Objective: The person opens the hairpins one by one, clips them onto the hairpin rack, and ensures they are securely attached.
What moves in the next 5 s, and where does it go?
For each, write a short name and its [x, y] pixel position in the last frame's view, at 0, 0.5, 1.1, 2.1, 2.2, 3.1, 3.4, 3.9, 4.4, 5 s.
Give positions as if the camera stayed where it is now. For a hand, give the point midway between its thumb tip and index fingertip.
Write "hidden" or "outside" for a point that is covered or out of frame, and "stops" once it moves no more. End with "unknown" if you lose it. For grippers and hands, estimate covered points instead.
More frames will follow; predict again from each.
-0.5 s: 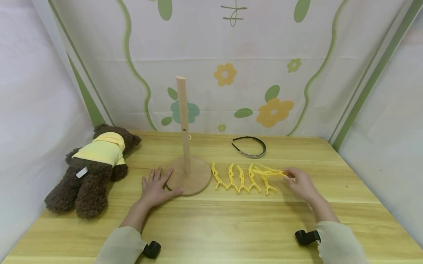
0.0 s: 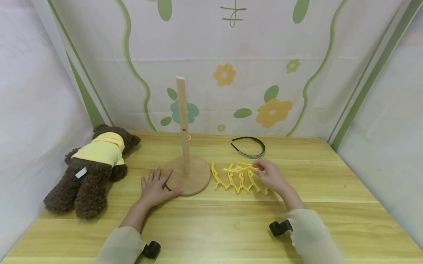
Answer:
yellow alligator hair clip: [239, 169] [210, 168] [192, 168] stops
right hand: [254, 169] [223, 167] [204, 166] [200, 166] [200, 165] [254, 169] [266, 177] [268, 189] [269, 190] [274, 187]

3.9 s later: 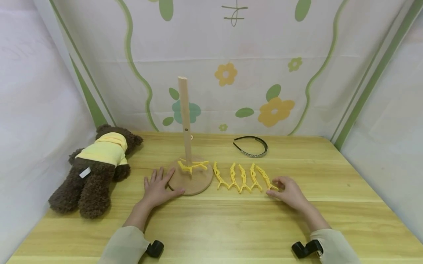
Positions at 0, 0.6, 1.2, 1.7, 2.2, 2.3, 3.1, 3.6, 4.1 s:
yellow alligator hair clip: [264, 177] [265, 175] [268, 175] [266, 170] [243, 160] [231, 157] [198, 157] [191, 157] [190, 159]
right hand: [271, 188] [272, 190] [276, 187] [278, 176] [252, 166] [241, 164] [207, 159] [200, 160] [200, 161]

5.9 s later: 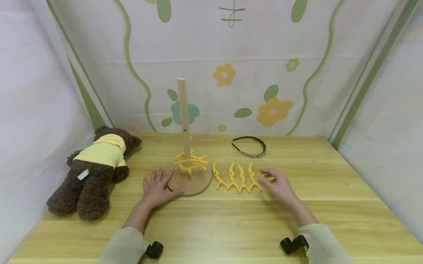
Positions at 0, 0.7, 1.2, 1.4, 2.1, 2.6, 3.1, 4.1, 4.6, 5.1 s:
yellow alligator hair clip: [252, 176] [252, 176] [256, 175] [256, 175] [259, 173] [263, 167] [245, 160] [188, 148] stops
right hand: [260, 177] [260, 187] [266, 185] [261, 184] [267, 184] [275, 174] [258, 162] [202, 148] stops

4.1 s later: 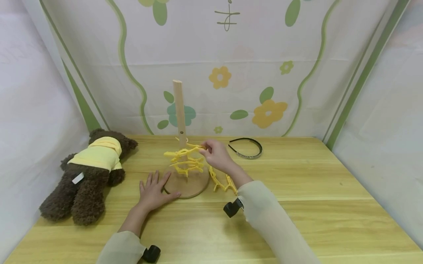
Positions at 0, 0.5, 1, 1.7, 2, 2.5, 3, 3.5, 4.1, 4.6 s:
yellow alligator hair clip: [239, 179] [239, 179] [239, 179] [239, 179] [239, 179] [239, 179] [239, 179] [241, 178] [248, 177] [250, 178]
right hand: [199, 150] [196, 149] [196, 149] [220, 156] [235, 169] [244, 182] [244, 190] [251, 186] [256, 185] [258, 187]

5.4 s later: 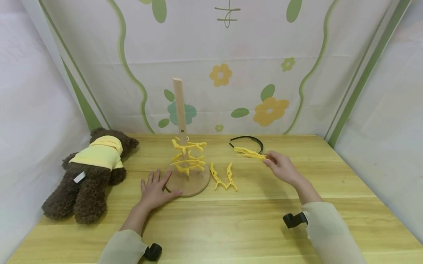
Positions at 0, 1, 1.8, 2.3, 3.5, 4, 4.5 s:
yellow alligator hair clip: [251, 153] [199, 131] [186, 132] stops
right hand: [264, 159] [211, 134] [198, 134] [197, 133] [228, 153] [232, 170] [232, 182]

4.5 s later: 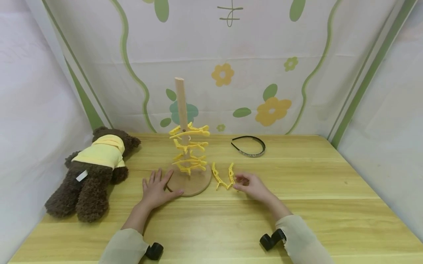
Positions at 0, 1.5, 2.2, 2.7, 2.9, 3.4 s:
yellow alligator hair clip: [231, 175] [236, 174] [246, 165] [246, 133] [232, 122] [200, 119]
right hand: [234, 183] [243, 184] [259, 166] [260, 136] [246, 123] [219, 119]

